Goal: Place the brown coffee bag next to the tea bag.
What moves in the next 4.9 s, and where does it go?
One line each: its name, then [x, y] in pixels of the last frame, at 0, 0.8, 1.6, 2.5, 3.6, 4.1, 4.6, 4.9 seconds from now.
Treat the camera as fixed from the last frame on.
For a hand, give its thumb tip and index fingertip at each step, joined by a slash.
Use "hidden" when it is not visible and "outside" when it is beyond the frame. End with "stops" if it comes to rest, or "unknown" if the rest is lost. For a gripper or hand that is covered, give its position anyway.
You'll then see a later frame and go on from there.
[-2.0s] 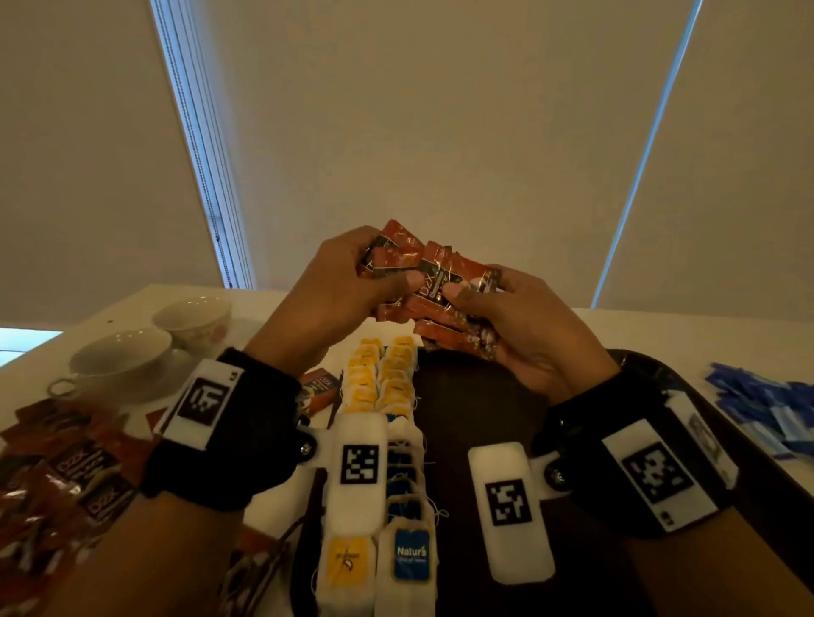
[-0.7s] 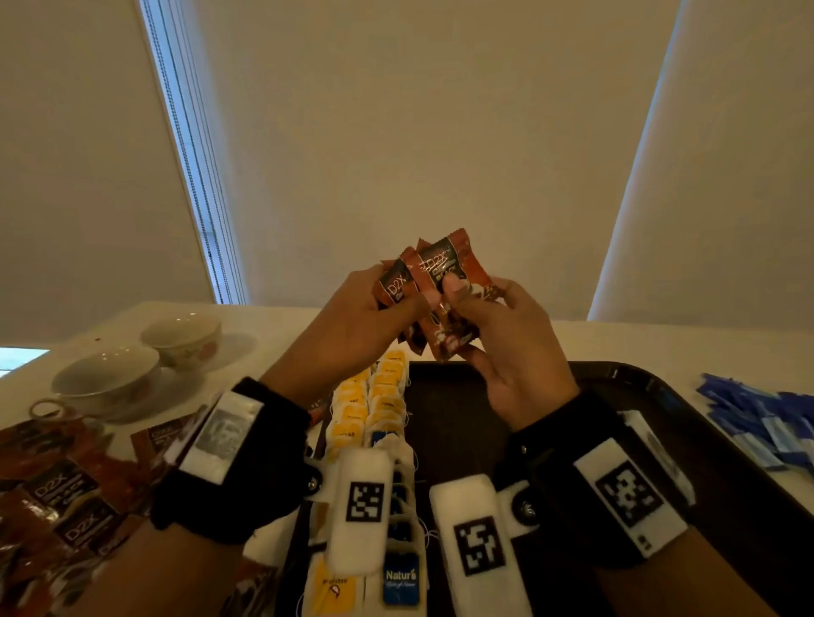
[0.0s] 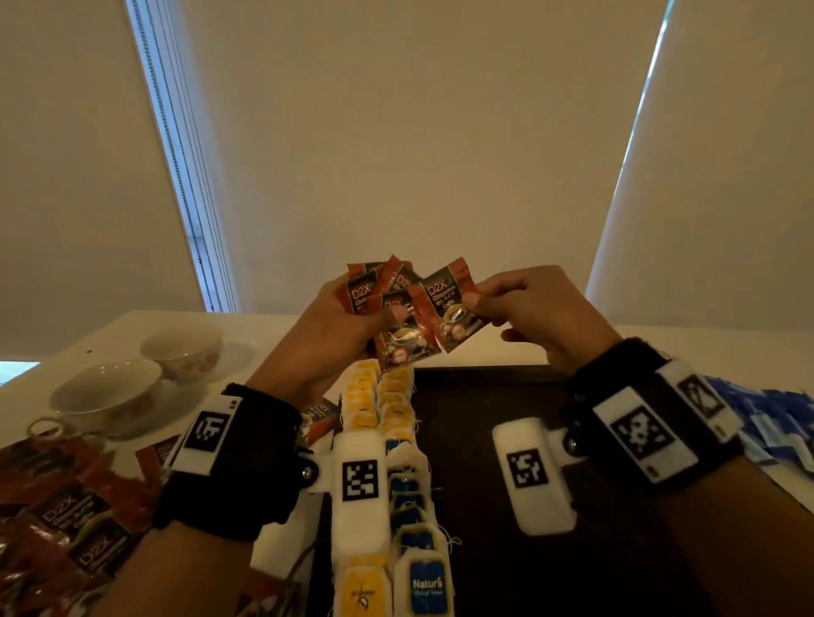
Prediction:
bunch of brown coffee sachets: [382, 299] [335, 279] [357, 301] [352, 293] [364, 304] [372, 309] stops
brown coffee sachet: [449, 304] [432, 373] [427, 364] stops
brown coffee sachet: [403, 331] [361, 312] [390, 329] [436, 389] [432, 373] stops
brown coffee sachet: hidden hidden hidden [373, 297] [438, 374] [427, 418] [423, 395] [423, 395]
brown coffee sachet: hidden hidden hidden hidden hidden [365, 324] [372, 326] [385, 328]
left hand: [406, 308]/[410, 269] [354, 286]/[349, 257] [386, 305]/[380, 286] [372, 295]/[378, 280] [387, 297]/[396, 293] [388, 320]/[395, 292] [401, 319]/[395, 294] [413, 325]/[405, 301]
right hand: [463, 296]/[462, 298] [457, 387]/[462, 383] [402, 340]/[406, 338] [455, 400]/[464, 392] [465, 372]/[467, 373] [469, 403]/[468, 400] [442, 346]/[455, 357] [414, 316]/[415, 319]

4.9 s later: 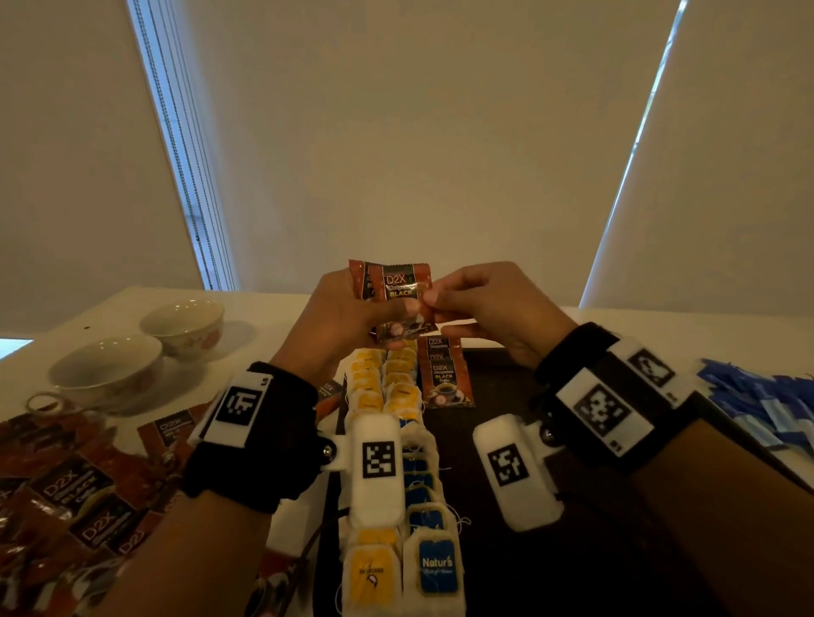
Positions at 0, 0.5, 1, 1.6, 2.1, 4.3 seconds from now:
brown coffee sachet: [404, 299] [455, 400] [446, 392] stops
brown coffee sachet: hidden [384, 289] [397, 307] [445, 364] [450, 403] [455, 403]
left hand: [423, 302]/[415, 277] [391, 281]/[403, 269] [408, 304]/[396, 288] [406, 286]/[390, 277] [404, 287]/[392, 280] [222, 414]/[231, 382]
right hand: [424, 294]/[425, 297] [474, 395]/[477, 392] [457, 360]/[471, 366] [468, 370]/[470, 363] [474, 411]/[478, 403] [633, 285]/[596, 290]

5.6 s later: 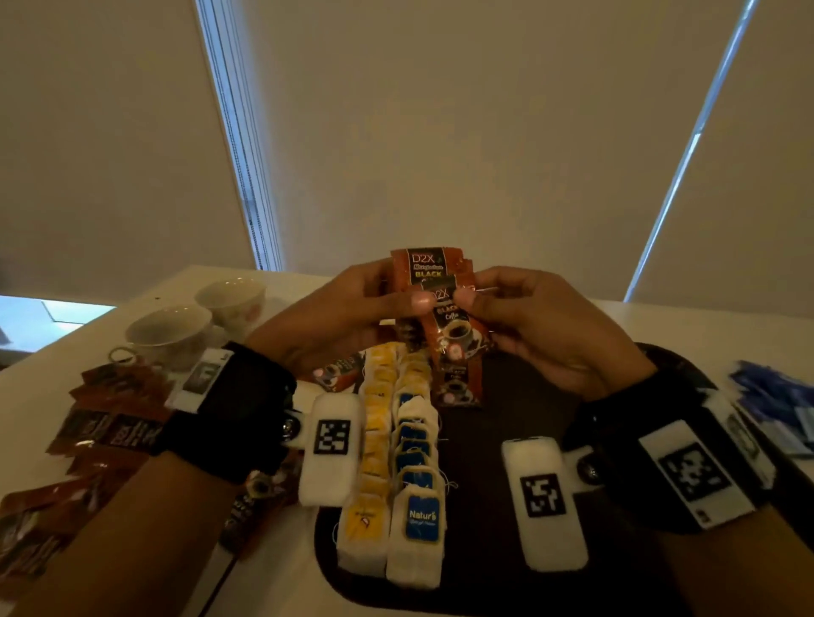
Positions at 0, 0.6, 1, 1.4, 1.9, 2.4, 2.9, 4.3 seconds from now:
bunch of brown coffee sachets: [430, 280] [409, 272] [362, 257] [370, 259] [394, 279] [410, 293] [398, 288] hidden
brown coffee sachet: [454, 321] [427, 323] [464, 405] [455, 394] [451, 393] [451, 393] [451, 393] hidden
brown coffee sachet: hidden hidden [368, 256] [381, 260] [410, 285] [446, 303] [472, 426] [455, 402]
brown coffee sachet: hidden hidden hidden hidden hidden hidden [399, 294] [488, 426]
left hand: [442, 306]/[446, 275] [437, 277]/[441, 285] [368, 243]/[393, 257] [389, 256]/[390, 249] [415, 284]/[418, 280] [452, 298]/[456, 302] [410, 275]/[431, 284] [405, 269]/[435, 287]
right hand: [455, 300]/[452, 291] [458, 314]/[468, 313] [488, 392]/[492, 386] [476, 386]/[485, 380] [471, 323]/[486, 333] [466, 313]/[468, 315] [496, 415]/[497, 412] [512, 415]/[515, 415]

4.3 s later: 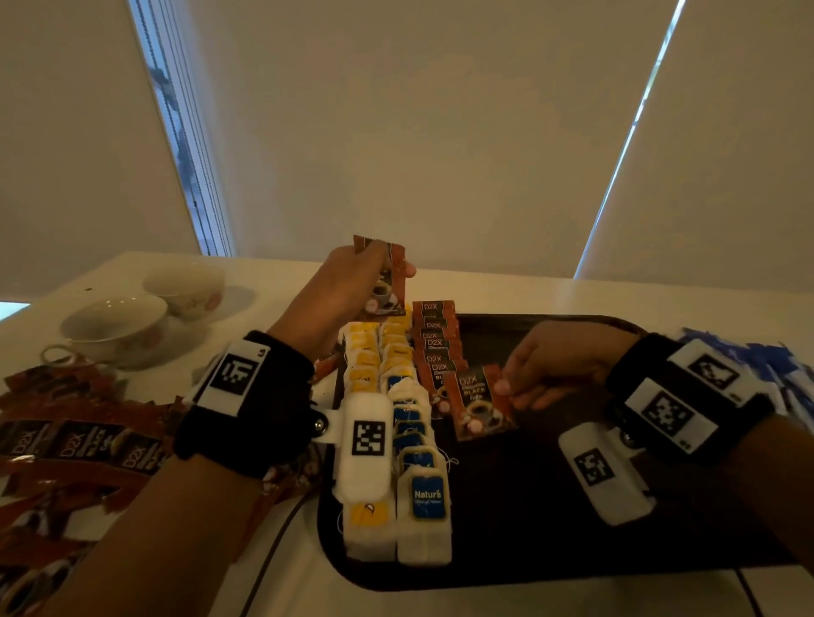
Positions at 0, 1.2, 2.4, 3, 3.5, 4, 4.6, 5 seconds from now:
brown coffee sachet: [478, 402] [437, 395] hidden hidden hidden hidden hidden hidden
brown coffee sachet: [383, 276] [471, 382] [459, 416] stops
white tea bag with blue label: hidden hidden hidden hidden hidden [337, 360] [406, 484] [401, 497]
left hand: [388, 247]/[420, 266] [426, 268]/[413, 282] unknown
right hand: [499, 390]/[501, 389] [490, 374]/[491, 376] unknown

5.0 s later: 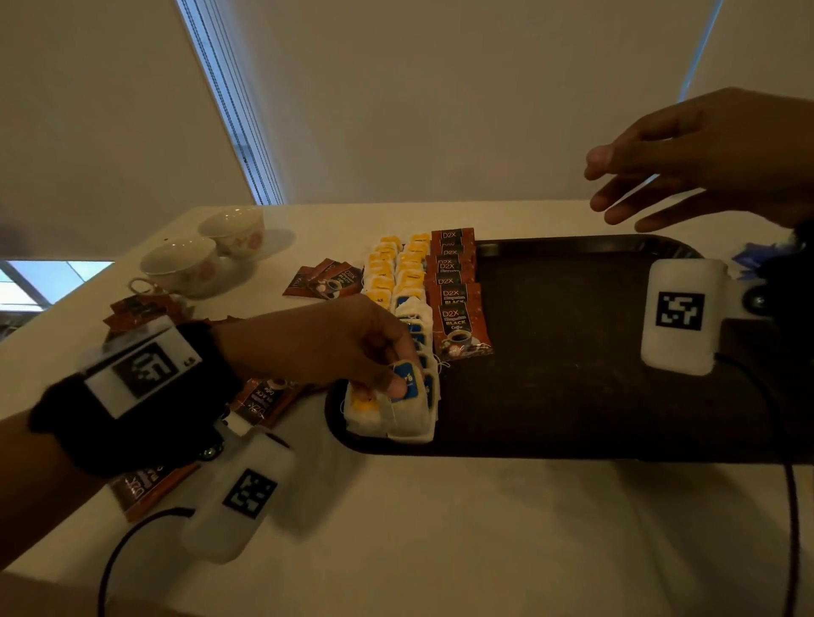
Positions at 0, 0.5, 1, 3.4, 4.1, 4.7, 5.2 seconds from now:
white tea bag with blue label: [408, 398] [410, 406] [417, 416] [417, 405] stops
bunch of brown coffee sachets: hidden hidden hidden [306, 340] [432, 178] [422, 172] [427, 177]
brown coffee sachet: hidden hidden hidden hidden [465, 206] [477, 196] [490, 192]
left hand: [407, 386]/[421, 373] [424, 399]/[429, 370] [423, 430]/[433, 405] [296, 344]/[303, 311] [449, 185]/[459, 172] [436, 192]/[436, 173] [436, 168]/[446, 162]
right hand: [589, 152]/[579, 176] [590, 155]/[577, 180] [586, 157]/[573, 181] [659, 148]/[641, 166] [466, 206]/[470, 202] [472, 195]/[471, 191] [484, 196]/[490, 182]

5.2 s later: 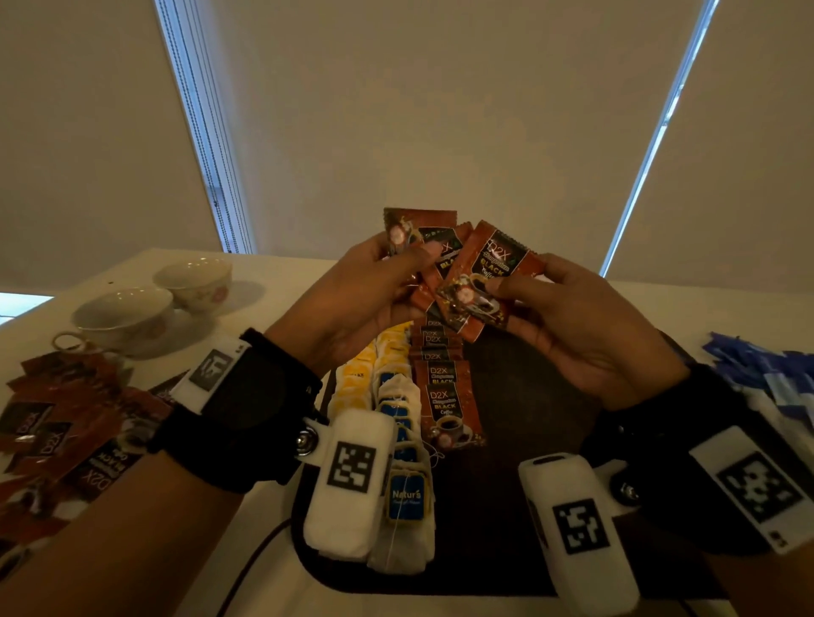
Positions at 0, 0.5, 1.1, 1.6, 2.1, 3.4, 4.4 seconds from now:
bunch of brown coffee sachets: [425, 252] [421, 243] [401, 226] [382, 222] [388, 223] [391, 221] [410, 245]
brown coffee sachet: [490, 274] [477, 270] [500, 274] [469, 325] [468, 468] [441, 423] [437, 418]
brown coffee sachet: hidden hidden [439, 252] [416, 248] [422, 246] [424, 249] [454, 291]
left hand: [437, 245]/[444, 239] [445, 249]/[444, 225] [420, 230]/[418, 203] [397, 220]/[393, 193] [404, 215]/[396, 186] [408, 216]/[402, 187] [430, 275]/[436, 239]
right hand: [486, 278]/[489, 263] [479, 278]/[470, 260] [499, 281]/[502, 265] [503, 313]/[502, 310] [495, 427]/[493, 425] [439, 423]/[453, 412] [482, 288]/[472, 266]

